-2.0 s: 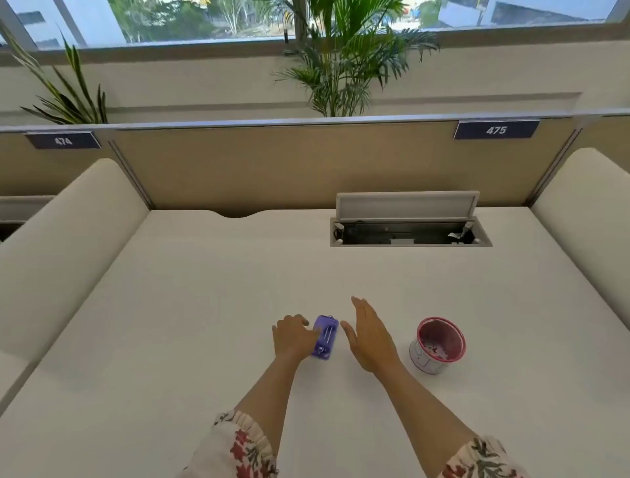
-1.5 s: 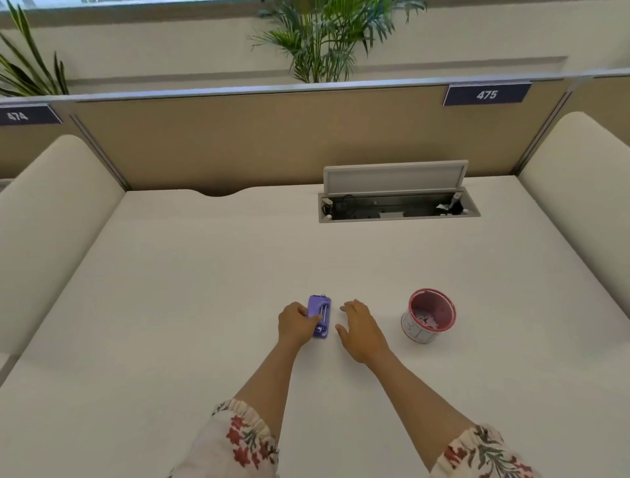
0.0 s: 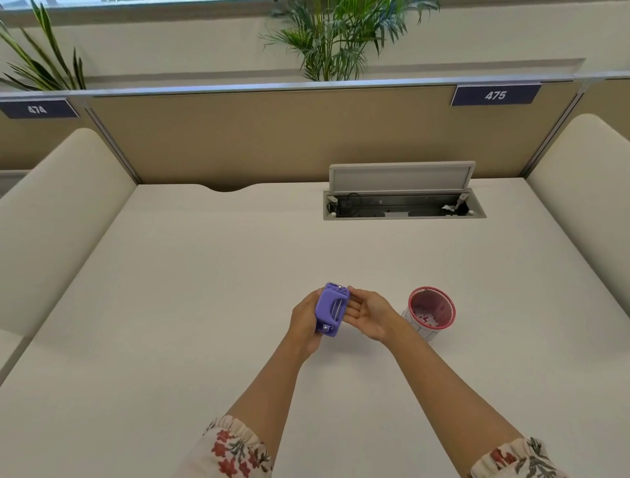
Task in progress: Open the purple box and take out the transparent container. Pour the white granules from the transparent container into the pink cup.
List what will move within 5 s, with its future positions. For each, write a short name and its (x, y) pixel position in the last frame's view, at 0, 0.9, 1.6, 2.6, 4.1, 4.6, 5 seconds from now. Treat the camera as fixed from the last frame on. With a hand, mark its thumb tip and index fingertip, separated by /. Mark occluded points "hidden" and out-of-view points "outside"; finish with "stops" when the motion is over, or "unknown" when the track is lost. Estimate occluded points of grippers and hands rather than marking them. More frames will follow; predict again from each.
purple box-shaped hole punch: (332, 309) (337, 305) (332, 305) (356, 292) (357, 316) stops
transparent plastic container: hidden hidden hidden (329, 305) (323, 310) (384, 312) (448, 292)
left hand: (327, 293)/(334, 292) (328, 287)/(348, 292) (320, 290)/(345, 296) (312, 290)/(342, 294) (308, 297)/(338, 303) (373, 287)/(400, 310) (408, 305)/(399, 289)
right hand: (347, 291)/(335, 293) (353, 289)/(345, 294) (324, 311)/(337, 311) (369, 287)/(358, 291) (371, 308)/(368, 312) (405, 291)/(397, 293) (479, 289)/(474, 287)

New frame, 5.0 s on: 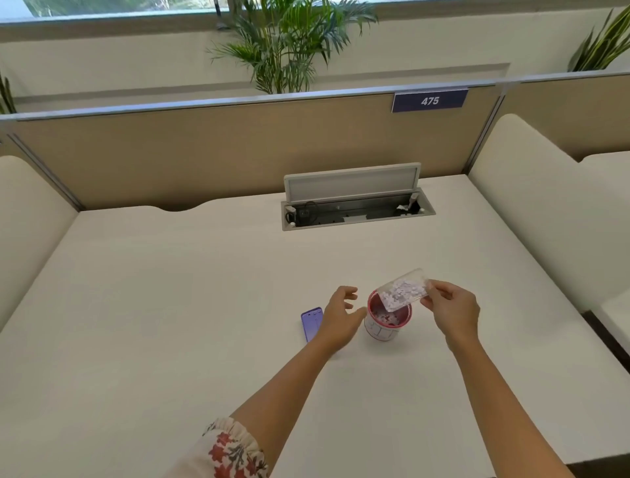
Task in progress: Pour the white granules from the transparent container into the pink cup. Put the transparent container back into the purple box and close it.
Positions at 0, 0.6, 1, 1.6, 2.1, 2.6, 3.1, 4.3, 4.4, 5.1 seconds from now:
purple box-shaped hole punch: (313, 324) (313, 324) (313, 324) (313, 324) (313, 324) (313, 324) (313, 324) (310, 329) (310, 323) (312, 310)
transparent plastic container: (403, 291) (393, 308) (392, 311) (403, 299) (396, 310) (406, 302) (365, 307) (268, 336) (271, 335) (294, 326)
left hand: (366, 308)/(357, 293) (398, 320)/(375, 286) (399, 321)/(378, 290) (397, 323)/(376, 289) (397, 322)/(376, 291) (402, 319)/(373, 282) (345, 283)/(355, 296) (286, 327)/(284, 332) (289, 320)/(289, 329) (310, 319)/(312, 318)
right hand: (429, 285)/(425, 283) (413, 311)/(407, 304) (413, 316)/(409, 309) (425, 306)/(424, 300) (424, 313)/(421, 308) (434, 309)/(434, 306) (386, 295)/(383, 293) (323, 332)/(323, 344) (325, 328)/(323, 339) (313, 330)/(315, 324)

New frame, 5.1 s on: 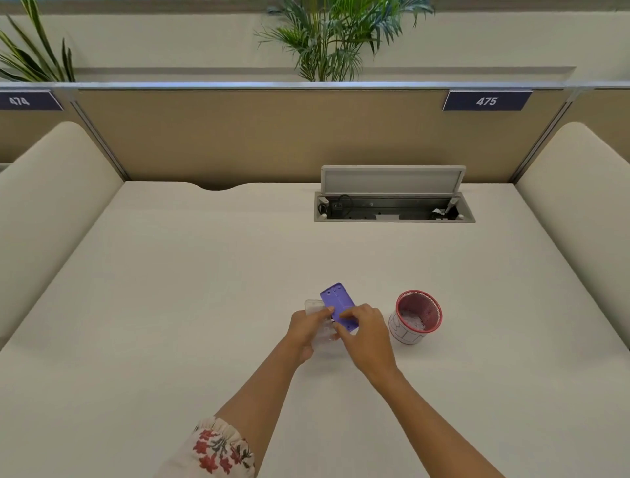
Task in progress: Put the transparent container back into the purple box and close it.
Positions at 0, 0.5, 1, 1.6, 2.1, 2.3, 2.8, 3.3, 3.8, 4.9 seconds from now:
purple box-shaped hole punch: (341, 305) (347, 304) (332, 301) (317, 298) (316, 300) (318, 301) (315, 300) (321, 300) (326, 302) (314, 297)
transparent plastic container: (319, 317) (326, 319) (315, 322) (303, 315) (302, 318) (303, 318) (301, 317) (305, 316) (309, 317) (339, 316)
left hand: (336, 313)/(337, 312) (343, 314)/(343, 313) (326, 307)/(325, 306) (311, 303)/(310, 302) (311, 305)/(310, 303) (313, 306)/(311, 305) (310, 306)/(308, 305) (315, 305)/(314, 304) (321, 306)/(319, 305) (311, 309)/(315, 308)
right hand: (338, 324)/(341, 318) (347, 321)/(347, 325) (415, 309)/(412, 308) (350, 357)/(347, 348) (349, 353)/(349, 358) (353, 355)/(348, 357) (363, 349)/(361, 355) (412, 309)/(408, 303) (412, 309)/(408, 300) (357, 323)/(363, 318)

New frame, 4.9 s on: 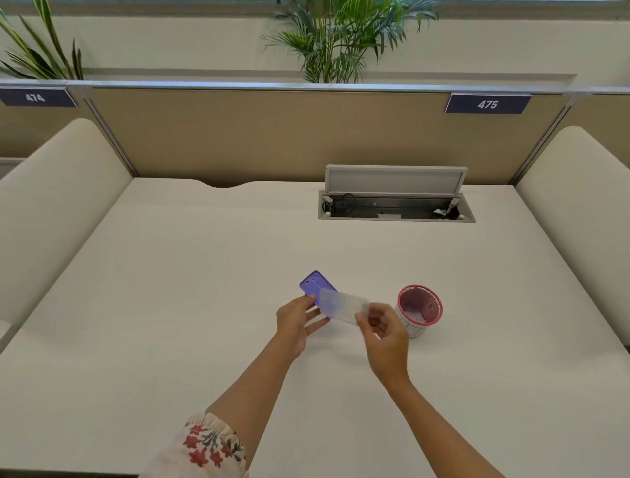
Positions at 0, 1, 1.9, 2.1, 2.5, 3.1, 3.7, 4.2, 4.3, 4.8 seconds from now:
purple box-shaped hole punch: (318, 289) (318, 308) (325, 308) (331, 307) (333, 306) (334, 307) (347, 305) (344, 304) (344, 304) (341, 311)
transparent plastic container: (343, 306) (330, 299) (338, 300) (336, 302) (336, 303) (340, 304) hidden hidden hidden hidden
left hand: (315, 301)/(319, 300) (304, 291)/(323, 294) (306, 290)/(337, 291) (308, 289)/(335, 290) (319, 289)/(338, 293) (327, 286)/(338, 301) (329, 296)/(337, 295) (331, 288)/(340, 286) (332, 288)/(340, 285) (331, 295)/(338, 292)
right hand: (360, 313)/(366, 308) (338, 311)/(348, 302) (331, 319)/(353, 294) (330, 318)/(351, 295) (331, 318)/(349, 296) (337, 314)/(342, 303) (361, 305)/(346, 304) (357, 309)/(342, 306) (358, 310)/(343, 307) (353, 319)/(343, 312)

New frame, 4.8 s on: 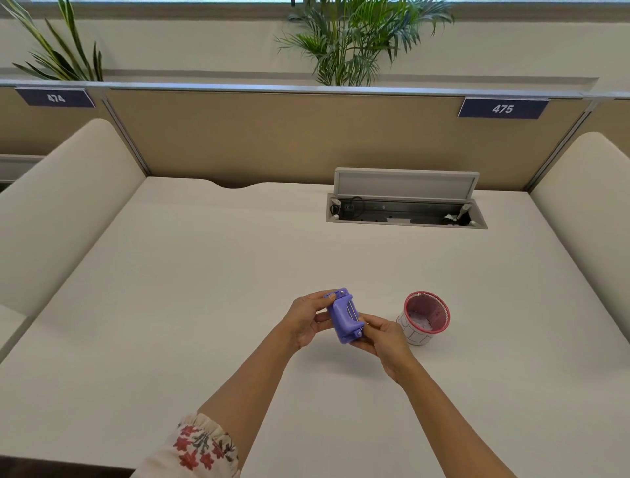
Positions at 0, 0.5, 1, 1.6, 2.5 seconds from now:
purple box-shaped hole punch: (345, 315) (346, 328) (350, 312) (350, 319) (326, 297)
left hand: (336, 299)/(343, 296) (333, 315)/(341, 322) (336, 311)/(347, 312) (345, 321)/(348, 318) (318, 291)/(324, 292)
right hand: (358, 324)/(348, 316) (361, 314)/(355, 312) (371, 304)/(357, 299) (364, 326)/(357, 302) (339, 295)/(335, 280)

